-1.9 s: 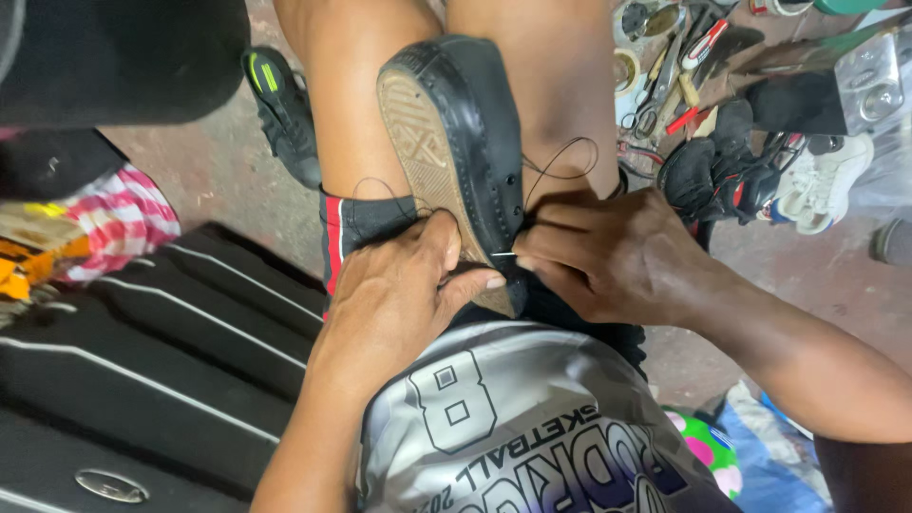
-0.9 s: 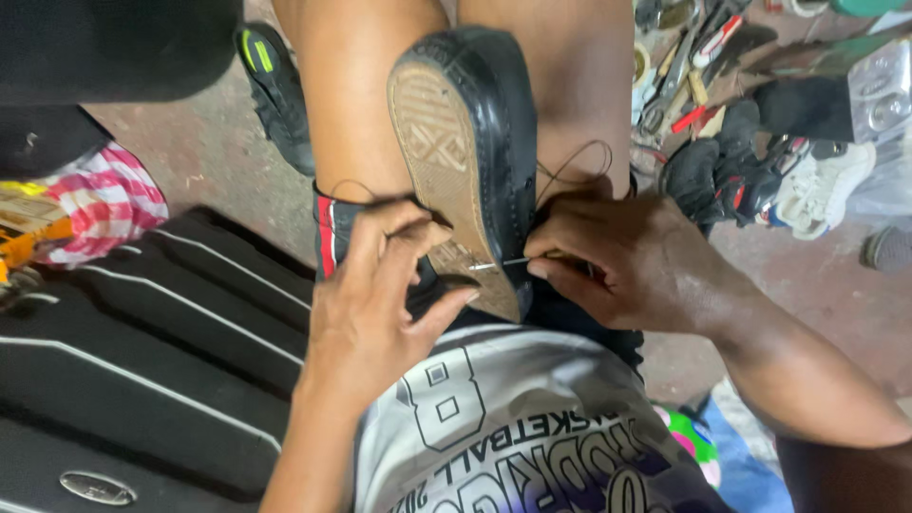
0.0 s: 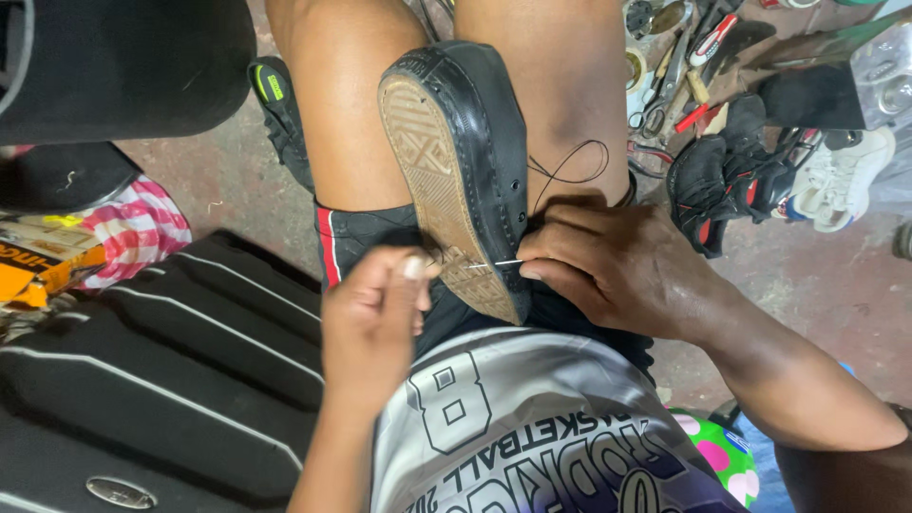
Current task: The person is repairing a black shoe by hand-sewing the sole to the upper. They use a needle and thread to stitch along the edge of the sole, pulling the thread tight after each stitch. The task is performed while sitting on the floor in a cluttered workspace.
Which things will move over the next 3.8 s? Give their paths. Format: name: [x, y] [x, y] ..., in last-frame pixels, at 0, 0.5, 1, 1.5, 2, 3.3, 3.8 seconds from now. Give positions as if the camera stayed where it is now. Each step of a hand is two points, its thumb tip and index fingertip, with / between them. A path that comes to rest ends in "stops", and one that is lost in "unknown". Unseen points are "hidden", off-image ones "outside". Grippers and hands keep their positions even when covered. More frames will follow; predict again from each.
wooden-handled sewing awl: [516, 262] [509, 257] [489, 259] [493, 261] [601, 217] [555, 297] [540, 290]
black thread: [564, 168] [556, 161] [547, 166] [552, 163] [552, 168] [550, 185] [540, 184]
left hand: [417, 263]/[433, 271] [457, 275]/[451, 268] [453, 269]/[433, 254] [466, 270]/[438, 252] [506, 283]/[445, 237] [450, 283]/[457, 233] [433, 267]/[446, 212]
right hand: [528, 272]/[533, 255] [521, 265]/[528, 248] [497, 269]/[526, 252] [507, 263]/[566, 240] [553, 236]/[631, 212] [565, 302]/[564, 287] [528, 310]/[540, 251]

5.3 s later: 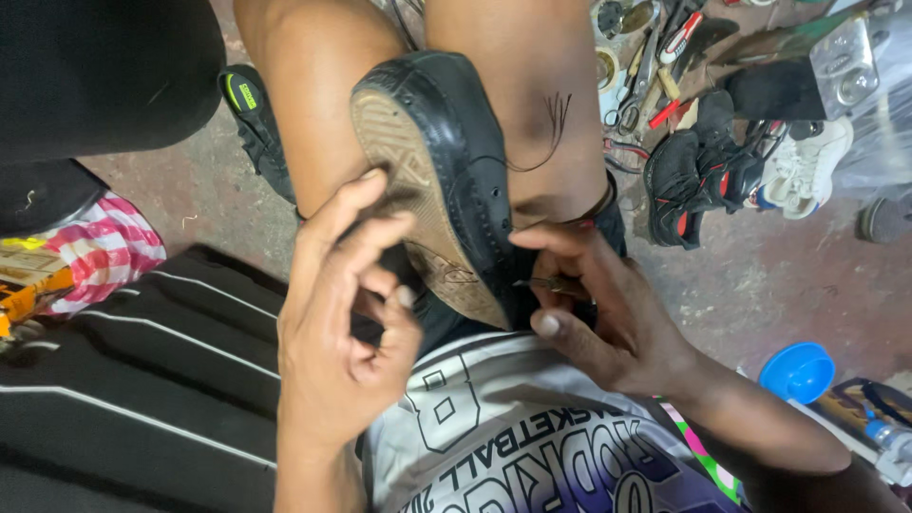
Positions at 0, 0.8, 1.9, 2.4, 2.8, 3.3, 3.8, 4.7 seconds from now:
wooden-handled sewing awl: [553, 285] [526, 266] [581, 275] [532, 229] [680, 224] [588, 265] [619, 257] [688, 217]
black thread: [542, 154] [536, 153] [540, 158] [514, 228] [568, 255] [519, 266] [544, 269] [589, 197]
left hand: [396, 303]/[407, 212] [371, 311]/[382, 316] [455, 288]/[412, 246] [451, 284]/[405, 328] [427, 255]/[399, 307] [465, 298]/[429, 277] [477, 293]/[408, 305] [507, 320]/[427, 283]
right hand: [526, 316]/[517, 235] [474, 298]/[489, 222] [560, 316]/[565, 199] [538, 238]/[543, 226] [639, 233]/[640, 227] [539, 301]/[544, 271] [589, 266]/[591, 294] [736, 154]/[654, 166]

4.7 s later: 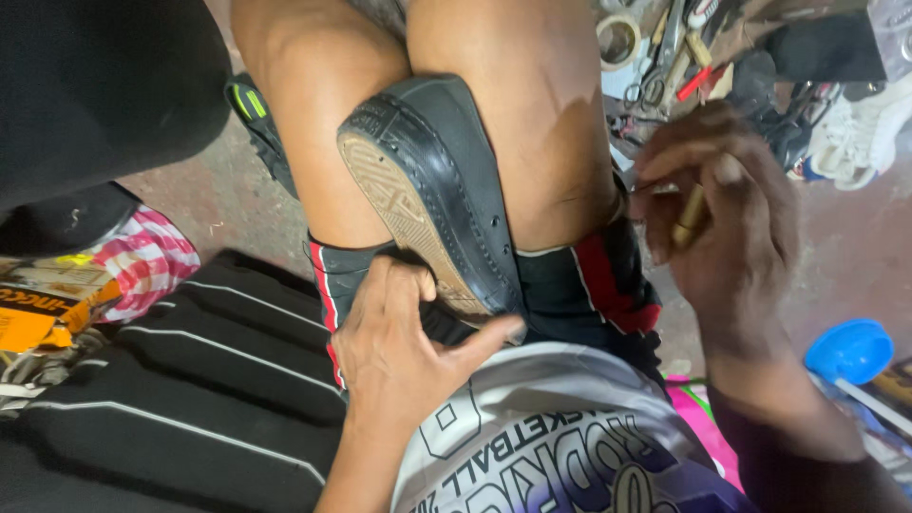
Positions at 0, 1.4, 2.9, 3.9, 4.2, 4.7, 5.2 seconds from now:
wooden-handled sewing awl: [687, 217] [491, 285] [487, 280] [496, 268] [494, 265] [513, 260] [475, 288]
black thread: [577, 204] [540, 160] stops
left hand: [510, 325]/[425, 294] [499, 311]/[434, 286] [495, 310]/[429, 281] [491, 308]/[423, 284] [485, 305]/[423, 280] [486, 312]/[420, 289] [489, 313]/[418, 302]
right hand: [734, 148]/[650, 162] [548, 321]/[511, 281] [498, 277]/[521, 266] [496, 279]/[534, 261] [494, 276]/[542, 251] [520, 271]/[541, 248] [480, 292]/[507, 269]

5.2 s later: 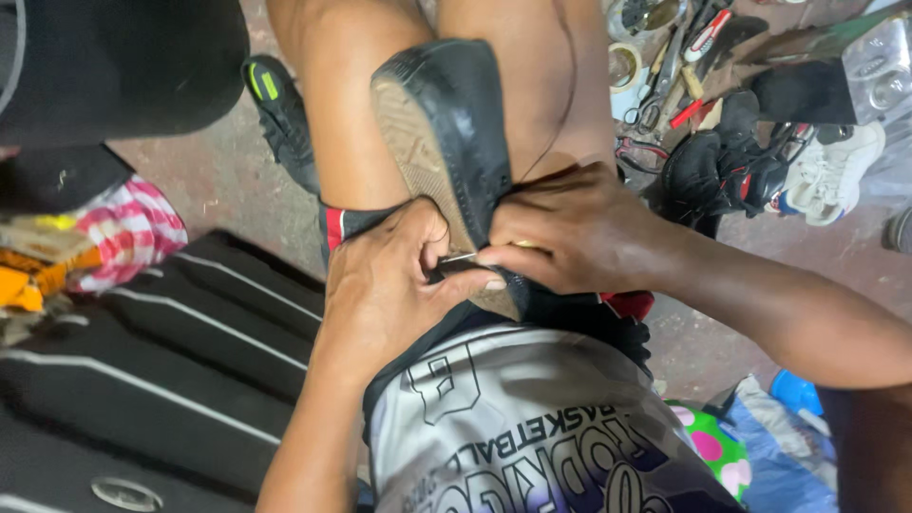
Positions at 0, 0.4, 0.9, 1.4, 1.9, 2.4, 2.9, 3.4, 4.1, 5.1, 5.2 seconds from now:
black shoe with tan sole: [447, 164] [459, 173] [466, 174] [461, 168] [456, 164] [451, 161] [454, 153] [450, 147] [449, 153] [449, 161] [448, 162]
wooden-handled sewing awl: [482, 255] [496, 254] [501, 249] [498, 249] [495, 249] [490, 246] [496, 234] [504, 230] [611, 209] [553, 267] [556, 274]
black thread: [564, 114] [585, 110] [596, 115] [587, 117] [582, 114] [571, 109] [565, 98] [561, 97] [548, 123] [559, 130] [560, 140]
left hand: [492, 281]/[424, 259] [280, 245]/[251, 248] [367, 299]/[376, 299] [426, 252]/[438, 252] [447, 269]/[449, 254] [447, 266]/[438, 247] [447, 255]/[437, 244] [518, 281]/[446, 231] [508, 273]/[434, 219] [431, 273]/[424, 240] [430, 263]/[423, 222]
right hand: [487, 258]/[515, 240] [510, 254]/[520, 239] [511, 255]/[521, 238] [514, 258]/[520, 241] [509, 253]/[519, 239] [507, 249]/[524, 234] [510, 237]/[547, 223] [502, 234]/[566, 218] [572, 234]/[656, 215] [513, 291]/[519, 205] [522, 285]/[525, 231]

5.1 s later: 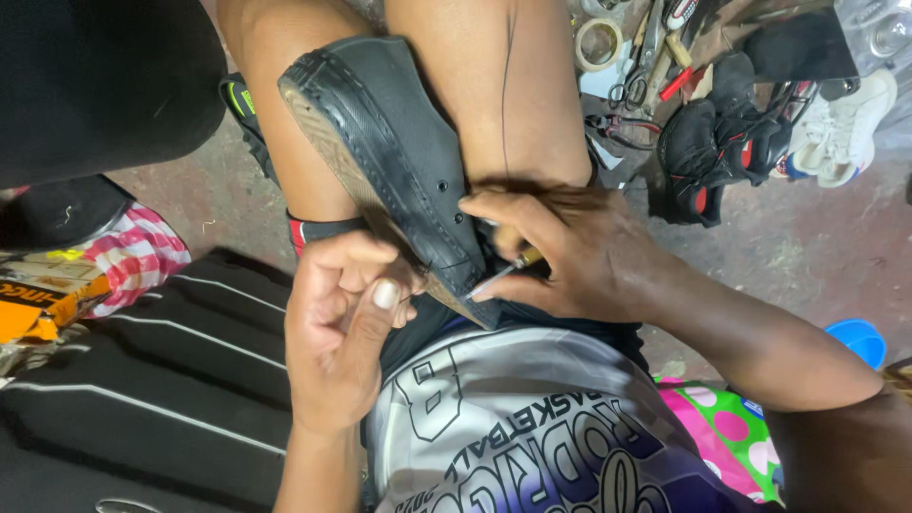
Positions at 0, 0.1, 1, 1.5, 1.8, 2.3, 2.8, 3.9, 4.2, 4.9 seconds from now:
wooden-handled sewing awl: [519, 262] [528, 268] [665, 81] [489, 279] [500, 267] [496, 257] [496, 252] [497, 232] [498, 226] [518, 243]
black thread: [504, 121] [510, 131] [523, 130] [523, 117] [515, 116] [519, 113] [516, 109] [523, 125] [510, 110] [506, 105]
left hand: [390, 287]/[379, 255] [386, 277]/[375, 237] [476, 297]/[422, 178] [438, 294]/[427, 217] [431, 306]/[378, 244] [430, 270]/[411, 262] [367, 295]/[377, 287] [436, 275]/[398, 274] [418, 256]/[387, 307] [402, 273]/[391, 270]
right hand: [482, 291]/[475, 204] [495, 283]/[491, 227] [633, 100]/[657, 63] [507, 268]/[488, 232] [468, 332]/[472, 233] [450, 288]/[460, 226] [445, 285]/[455, 225] [517, 321]/[524, 181] [459, 299]/[484, 188] [488, 282]/[497, 191]

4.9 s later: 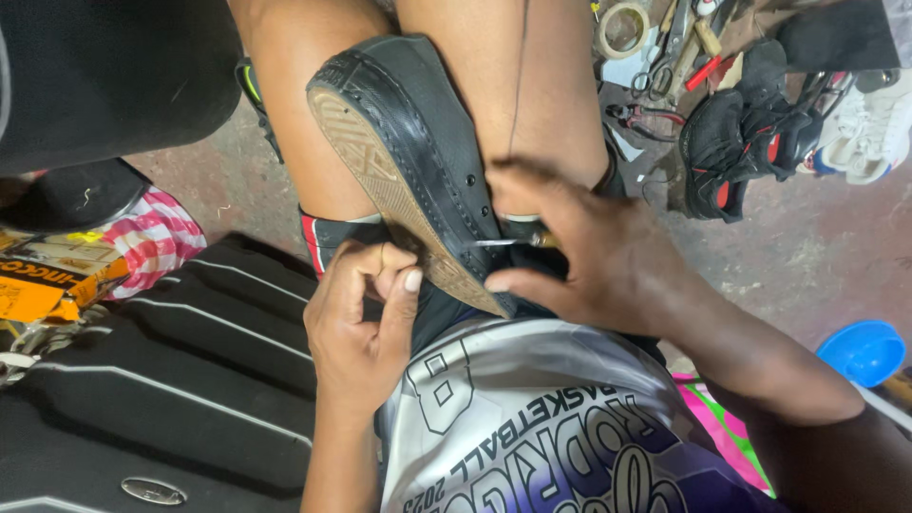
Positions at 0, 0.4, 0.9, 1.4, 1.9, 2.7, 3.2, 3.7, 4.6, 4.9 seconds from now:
wooden-handled sewing awl: [527, 241] [591, 247] [519, 225] [530, 172] [501, 213] [467, 263] [475, 255] [480, 250] [496, 228] [491, 228]
black thread: [516, 100] [524, 271] [490, 258] [501, 174] [527, 170] [527, 170] [527, 170] [527, 170] hidden hidden
left hand: [411, 270]/[400, 267] [452, 279]/[410, 259] [466, 271]/[387, 283] [473, 289]/[385, 277] [483, 291]/[411, 265] [485, 285]/[414, 264] [473, 293]/[408, 265] [469, 285]/[399, 261] [465, 274]/[399, 259] [283, 251]/[255, 263]
right hand: [497, 280]/[506, 188] [542, 266]/[554, 266] [489, 236]/[502, 264] [503, 198]/[510, 229] [548, 257]/[515, 230] [523, 283]/[485, 253] [544, 290]/[494, 250] [494, 251]/[503, 238] [466, 239]/[489, 229] [478, 235]/[500, 227]

